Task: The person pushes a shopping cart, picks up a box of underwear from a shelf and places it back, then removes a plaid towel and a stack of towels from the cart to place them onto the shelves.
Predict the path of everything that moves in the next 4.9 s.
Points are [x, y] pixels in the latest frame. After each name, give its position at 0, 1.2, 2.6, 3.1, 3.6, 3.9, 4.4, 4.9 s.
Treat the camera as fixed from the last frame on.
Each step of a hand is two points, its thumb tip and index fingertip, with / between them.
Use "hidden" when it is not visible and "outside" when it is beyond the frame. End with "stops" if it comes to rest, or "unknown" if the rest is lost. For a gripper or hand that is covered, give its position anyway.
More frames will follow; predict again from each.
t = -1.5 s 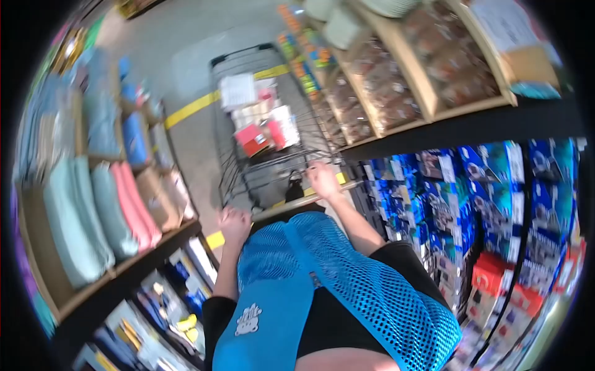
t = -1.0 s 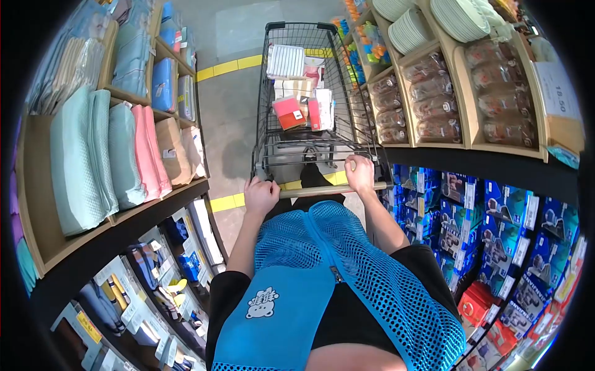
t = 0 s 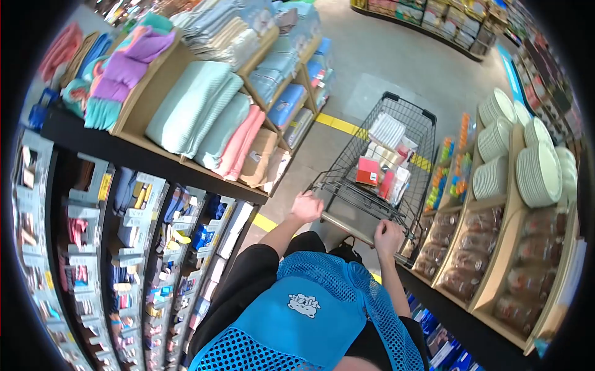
wire shopping cart: [381, 167] [354, 180] [264, 306] [269, 298] [256, 299] [259, 306] [266, 308] [266, 308]
beige plaid towel: [382, 155] [382, 155] [382, 155] [303, 268] [298, 269] [271, 292] [229, 346] [221, 335]
left hand: [321, 203]/[315, 208] [294, 240]/[288, 221] [216, 337]/[210, 333] [214, 335]/[209, 334] [210, 334]/[205, 334] [209, 331]/[206, 330] [205, 324]/[207, 315] [184, 323]/[201, 324]
right hand: [382, 223]/[383, 223] [339, 247]/[347, 246] [274, 312]/[285, 308] [296, 280]/[300, 280] [291, 287]/[300, 281] [265, 312]/[270, 307] [203, 366]/[205, 365] [211, 352]/[216, 342]

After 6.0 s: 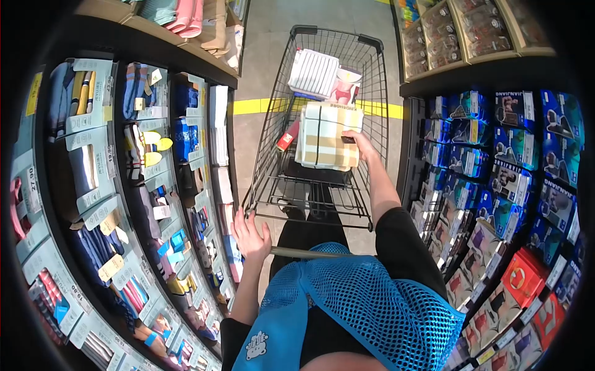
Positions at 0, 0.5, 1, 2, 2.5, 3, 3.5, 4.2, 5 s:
wire shopping cart: [321, 134] [321, 125] [325, 114] [292, 174] [312, 200] [333, 243] [340, 289] [347, 308] [398, 368]
beige plaid towel: [329, 136] [335, 139] [348, 243] stops
white underwear box with model picture: [345, 88] [345, 88] [345, 88] [338, 159] [378, 246] [357, 286] [411, 338] [424, 363] [448, 351]
left hand: [263, 224]/[252, 212] [261, 221]/[253, 210] [259, 222]/[255, 215] [277, 242]/[268, 233] [272, 251]/[262, 239] [274, 286]/[262, 278] [295, 321]/[287, 319] [296, 326]/[290, 321] outside/[445, 361]
right hand: [344, 134]/[340, 132] [350, 132]/[360, 124] [347, 102]/[357, 106] [349, 170]/[356, 168] [359, 262]/[374, 260] [346, 301]/[359, 291] [395, 345]/[401, 338] [410, 363]/[417, 359] [433, 354]/[441, 350]

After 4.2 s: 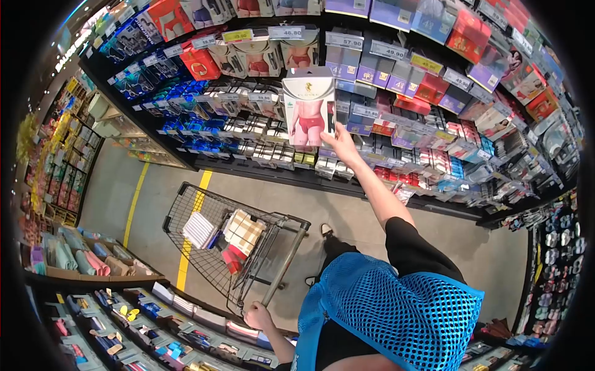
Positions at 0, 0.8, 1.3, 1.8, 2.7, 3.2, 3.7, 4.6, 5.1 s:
wire shopping cart: [231, 241] [271, 161] [271, 161] [271, 161] [271, 161] [234, 241] [226, 254] [211, 238] [227, 235]
white underwear box with model picture: [310, 109] [306, 82] [294, 72] [287, 72] [294, 61] [295, 55] [294, 47] stops
left hand: [253, 304]/[257, 309] [265, 80]/[263, 84] [263, 36]/[268, 38] [266, 38]/[269, 41] [274, 123]/[270, 124] [260, 303]/[259, 308] [258, 304]/[261, 308] [236, 295]/[229, 293] [228, 256]/[222, 260]
right hand: [321, 134]/[324, 123] [325, 98]/[323, 89] [316, 87]/[315, 82] [303, 86]/[305, 81] [302, 67]/[307, 67] [300, 70]/[307, 65] [291, 234]/[287, 218] [230, 253]/[231, 251] [232, 242]/[229, 237]

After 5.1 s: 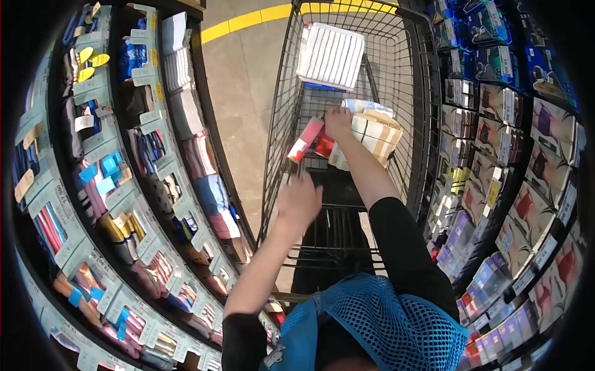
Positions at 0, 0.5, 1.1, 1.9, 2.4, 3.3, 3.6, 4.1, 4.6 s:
red and pink translucent box: [305, 140] [316, 142] [324, 314] outside outside outside outside outside outside
red and pink translucent box: [325, 144] [336, 149] [381, 304] outside outside outside outside outside [434, 360]
left hand: [317, 192]/[301, 174] [311, 162]/[297, 150] [307, 334]/[304, 317] outside outside outside outside outside outside
right hand: [329, 124]/[332, 112] [347, 147]/[343, 138] [411, 341]/[433, 303] outside outside outside outside outside outside/[441, 366]

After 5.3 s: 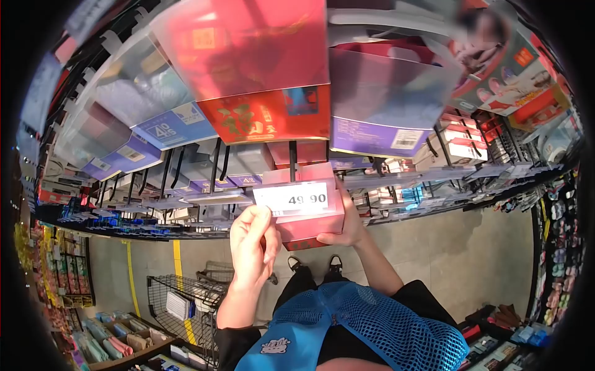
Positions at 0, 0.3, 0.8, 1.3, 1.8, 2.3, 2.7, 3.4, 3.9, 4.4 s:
red and pink translucent box: [297, 176] [300, 173] [295, 178] [295, 173] [295, 157] stops
red and pink translucent box: [310, 223] [307, 209] [300, 215] [300, 200] [304, 209] [303, 214] [306, 213] [303, 212] [302, 201] [301, 189]
49.90 price tag holder: [296, 199] [294, 199] [296, 198] [296, 191] [296, 191] [299, 196] [296, 191] [293, 184] [296, 185] [299, 175]
left hand: [260, 209]/[271, 215] [264, 216]/[272, 216] [269, 223]/[255, 202] [290, 208]/[290, 205] [293, 230]/[285, 214] [289, 236]/[281, 220] [273, 213]/[263, 190] [236, 196]/[260, 203] [256, 212]/[272, 217] [289, 237]/[295, 234]
right hand: [319, 238]/[329, 179] [313, 218]/[327, 164] [315, 226]/[326, 174] [313, 203]/[325, 168] [319, 223]/[331, 187] [317, 227]/[333, 188] [324, 222]/[340, 187] [317, 223]/[335, 186] [315, 197]/[333, 169] [313, 194]/[338, 173]

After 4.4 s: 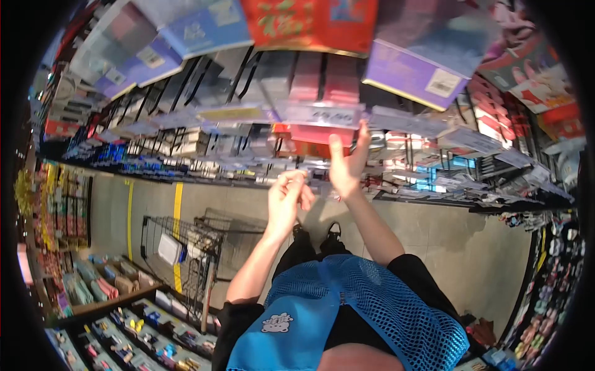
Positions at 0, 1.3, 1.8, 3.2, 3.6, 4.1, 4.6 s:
wire shopping cart: [184, 260] [177, 279] [177, 274] [193, 293] [207, 301] [230, 302] [259, 306]
left hand: [299, 176]/[306, 174] [200, 323]/[203, 324] [194, 318]/[197, 320] [216, 340]/[217, 341] [234, 350]/[237, 353] [265, 348]/[251, 348] [296, 350]/[291, 347]
right hand: [332, 137]/[362, 122] [202, 259]/[200, 242] [199, 249]/[201, 244] [224, 275]/[225, 261] [247, 283]/[247, 271] [274, 278]/[272, 262] [309, 276]/[308, 262]

